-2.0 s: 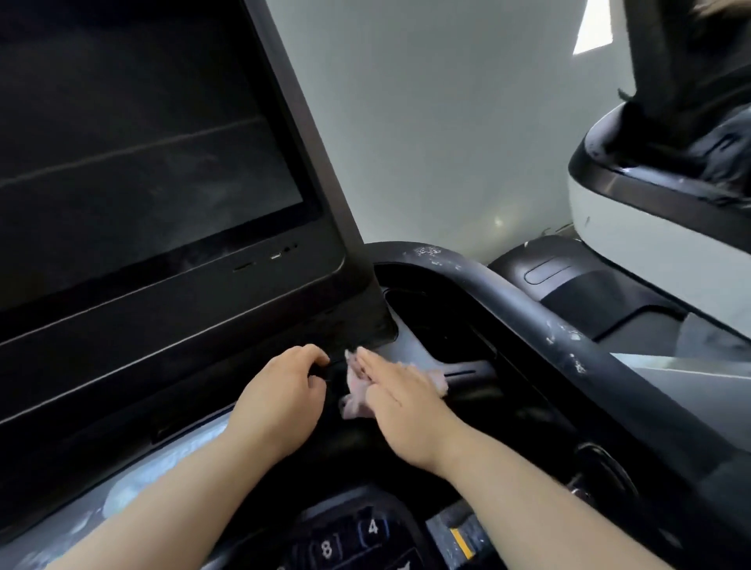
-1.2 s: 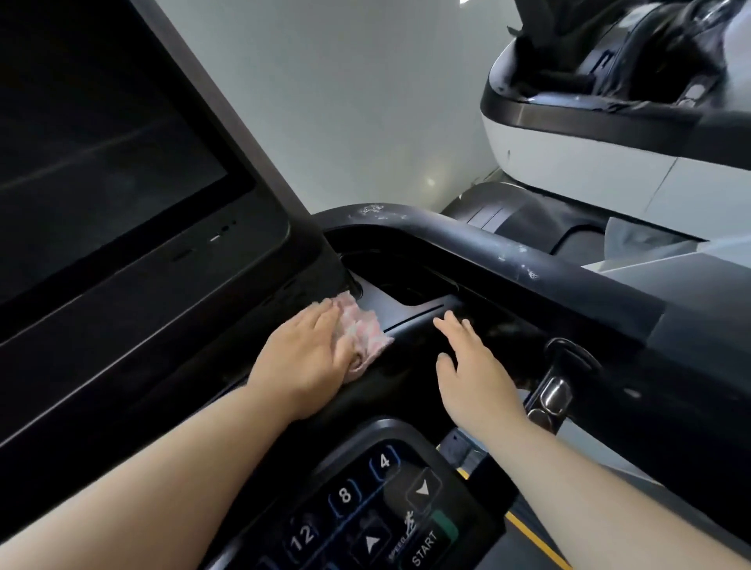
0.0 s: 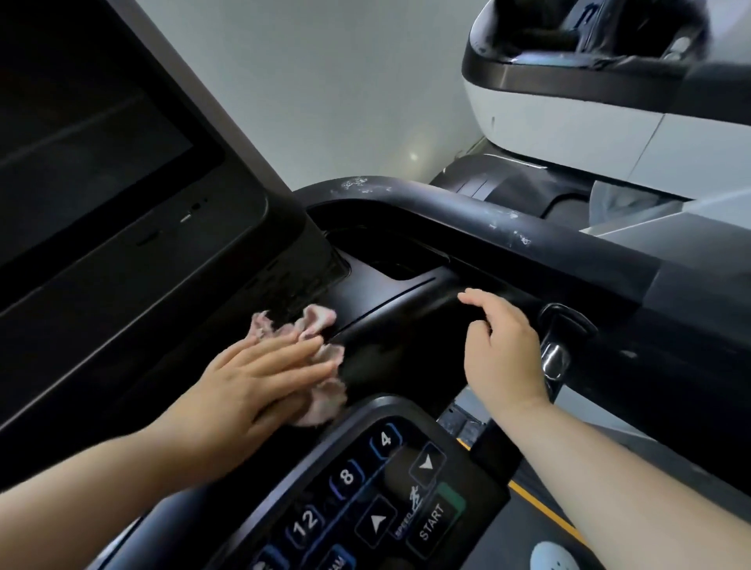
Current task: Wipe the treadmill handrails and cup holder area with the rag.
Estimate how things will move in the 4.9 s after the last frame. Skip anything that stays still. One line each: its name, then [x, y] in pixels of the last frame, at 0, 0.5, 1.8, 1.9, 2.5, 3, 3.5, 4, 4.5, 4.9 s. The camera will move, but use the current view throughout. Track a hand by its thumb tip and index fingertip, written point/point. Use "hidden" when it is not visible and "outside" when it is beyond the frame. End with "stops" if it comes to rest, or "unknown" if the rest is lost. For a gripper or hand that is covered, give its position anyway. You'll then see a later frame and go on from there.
pink patterned rag: [303, 358] [443, 337] [169, 476] [194, 451] [105, 513] [248, 375] [218, 402] [145, 505] [150, 499] [102, 551]
left hand: [306, 398]/[338, 368] [436, 373]/[438, 377] [208, 545]/[226, 467] [233, 505]/[244, 424] [123, 548]/[128, 461] [237, 385]/[249, 330] [199, 410]/[207, 363] outside/[217, 497] [166, 556]/[216, 487] outside/[154, 524]
right hand: [482, 322]/[456, 291] [518, 326]/[495, 304] [336, 330]/[306, 334] [331, 329]/[302, 333] [304, 359]/[298, 337] [298, 356]/[296, 343] [301, 357]/[298, 340] [311, 350]/[300, 329] [307, 356]/[297, 336] [268, 384]/[279, 370]

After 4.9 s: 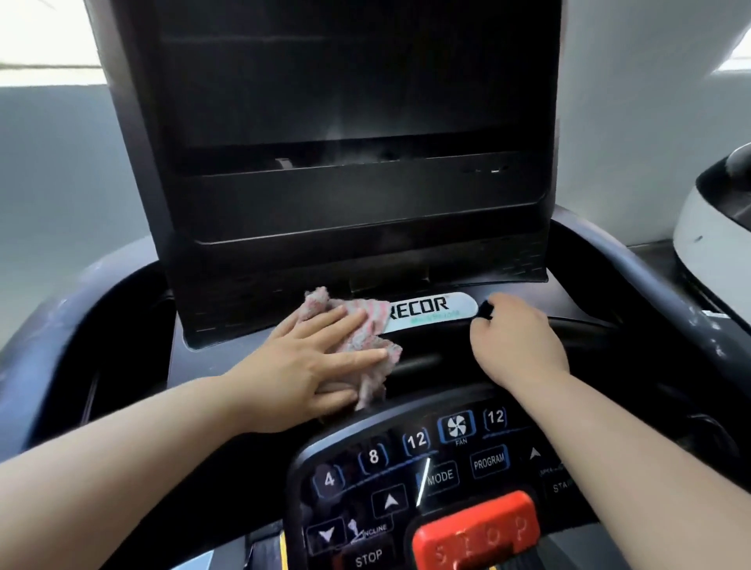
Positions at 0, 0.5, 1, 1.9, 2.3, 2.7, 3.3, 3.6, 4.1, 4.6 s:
pink patterned rag: [354, 341] [334, 342] [359, 318] [360, 337] [199, 402] [300, 347] [201, 338] [180, 296] [148, 349] [260, 378]
left hand: [360, 391]/[387, 348] [334, 358]/[351, 312] [358, 320]/[373, 281] [374, 366]/[383, 311] [207, 431]/[210, 360] [314, 359]/[309, 305] [198, 339]/[201, 324] [172, 287]/[200, 289] [133, 336]/[159, 325] [147, 369]/[164, 318]
right hand: [485, 316]/[485, 313] [477, 318]/[474, 319] [456, 312]/[441, 298] [457, 315]/[444, 294] [415, 331]/[403, 314] [380, 337]/[361, 328] [256, 343]/[255, 358] [242, 341]/[242, 353] [245, 340]/[240, 353] [190, 421]/[173, 363]

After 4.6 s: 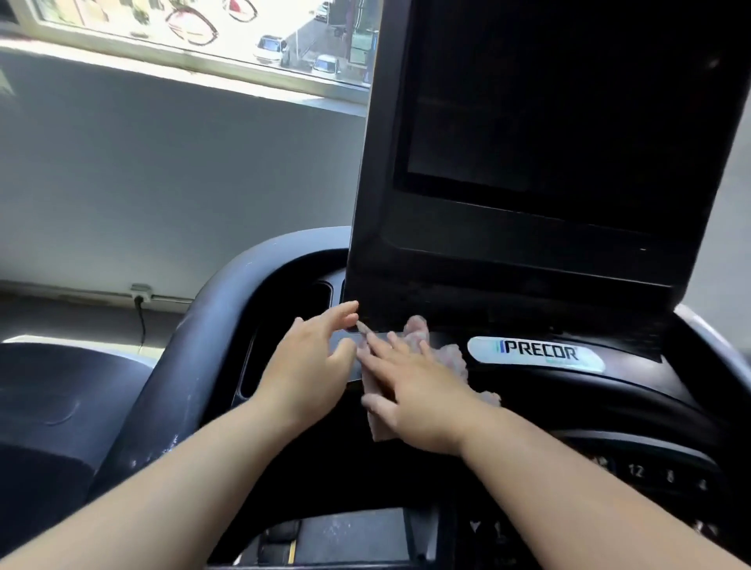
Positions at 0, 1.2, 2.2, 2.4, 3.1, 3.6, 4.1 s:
pink patterned rag: [422, 370] [265, 423] [268, 405] [254, 433] [373, 405] [242, 445] [417, 395]
left hand: [344, 335]/[358, 298] [83, 500]/[46, 502] [100, 484]/[86, 484] [102, 482]/[83, 483] [215, 535]/[224, 479] outside/[155, 553] [307, 505]/[331, 471]
right hand: [360, 389]/[349, 337] [234, 458]/[223, 385] [221, 427]/[231, 399] [225, 470]/[219, 435] [391, 450]/[367, 405] [252, 454]/[251, 443] [427, 417]/[418, 366]

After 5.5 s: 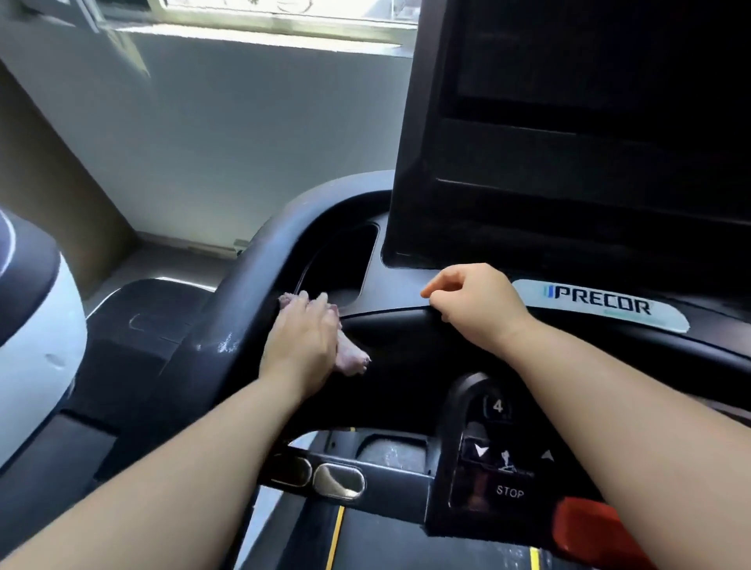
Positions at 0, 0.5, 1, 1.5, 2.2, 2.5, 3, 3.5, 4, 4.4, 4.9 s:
pink patterned rag: [334, 341] [323, 342] [365, 330] [380, 231] [346, 315] [313, 292] [311, 243] [317, 249] [349, 211] [320, 246] [356, 279]
left hand: [335, 306]/[323, 303] [319, 319]/[329, 308] [355, 287]/[351, 308] [379, 231]/[381, 232] [316, 312]/[334, 313] [324, 283]/[324, 274] [323, 273]/[326, 274] [362, 257]/[363, 264] [359, 241]/[350, 244] [330, 280]/[327, 281] [357, 275]/[359, 275]
right hand: [438, 297]/[422, 301] [429, 289]/[421, 294] [409, 270]/[411, 278] [406, 268]/[409, 271] stops

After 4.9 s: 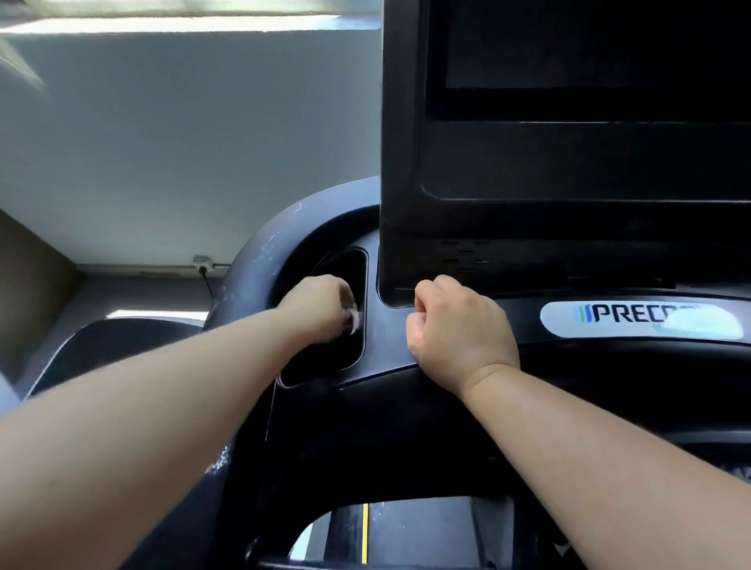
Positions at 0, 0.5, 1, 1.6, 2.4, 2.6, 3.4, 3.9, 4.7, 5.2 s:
pink patterned rag: [350, 317] [352, 338] [353, 338] [353, 297] [356, 308] [350, 338] [385, 306] [412, 251] [314, 191] [365, 78]
left hand: [350, 312]/[352, 310] [350, 313]/[354, 323] [357, 306]/[361, 331] [344, 305]/[347, 303] [357, 314]/[359, 317] [340, 347]/[352, 357] [369, 288]/[374, 294] [425, 261]/[407, 238] [234, 73]/[231, 32] [280, 113]/[298, 55]
right hand: [421, 306]/[425, 311] [423, 309]/[427, 313] [420, 306]/[426, 310] [422, 307]/[425, 312] [421, 307]/[426, 313] [422, 307]/[427, 313] [412, 274]/[382, 309] [449, 162]/[430, 217] [345, 125]/[303, 129] outside

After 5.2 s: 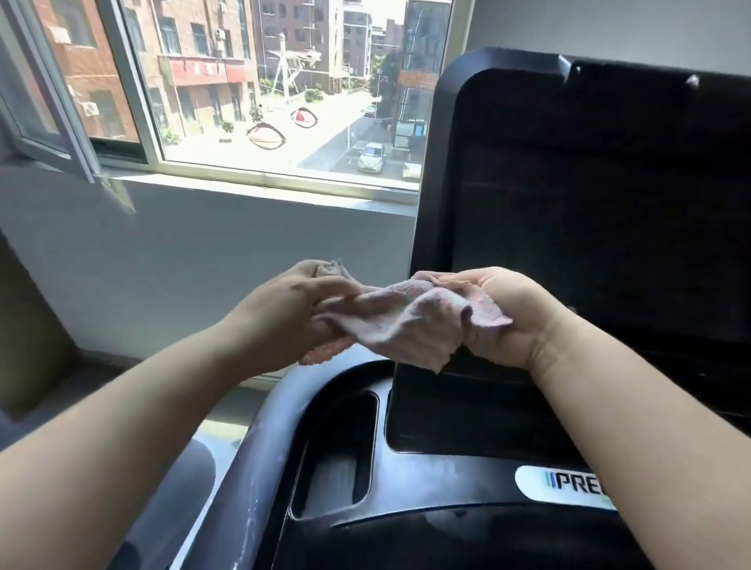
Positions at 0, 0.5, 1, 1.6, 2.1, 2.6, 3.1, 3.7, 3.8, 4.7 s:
pink patterned rag: [405, 320] [343, 350] [341, 368] [340, 382] [341, 366] [257, 350] [368, 344] [346, 372] [342, 369] [386, 351]
left hand: [356, 331]/[369, 300] [335, 303]/[344, 327] [352, 350]/[345, 352] [344, 338]/[331, 290] [331, 355]/[331, 320] [247, 324]/[257, 324] [368, 326]/[357, 326] [349, 342]/[336, 321] [360, 346]/[363, 319] [406, 353]/[414, 335]
right hand: [430, 283]/[407, 278] [408, 281]/[414, 303] [362, 367]/[363, 360] [404, 313]/[401, 322] [379, 359]/[386, 329] [411, 289]/[421, 255] [407, 286]/[440, 235] stops

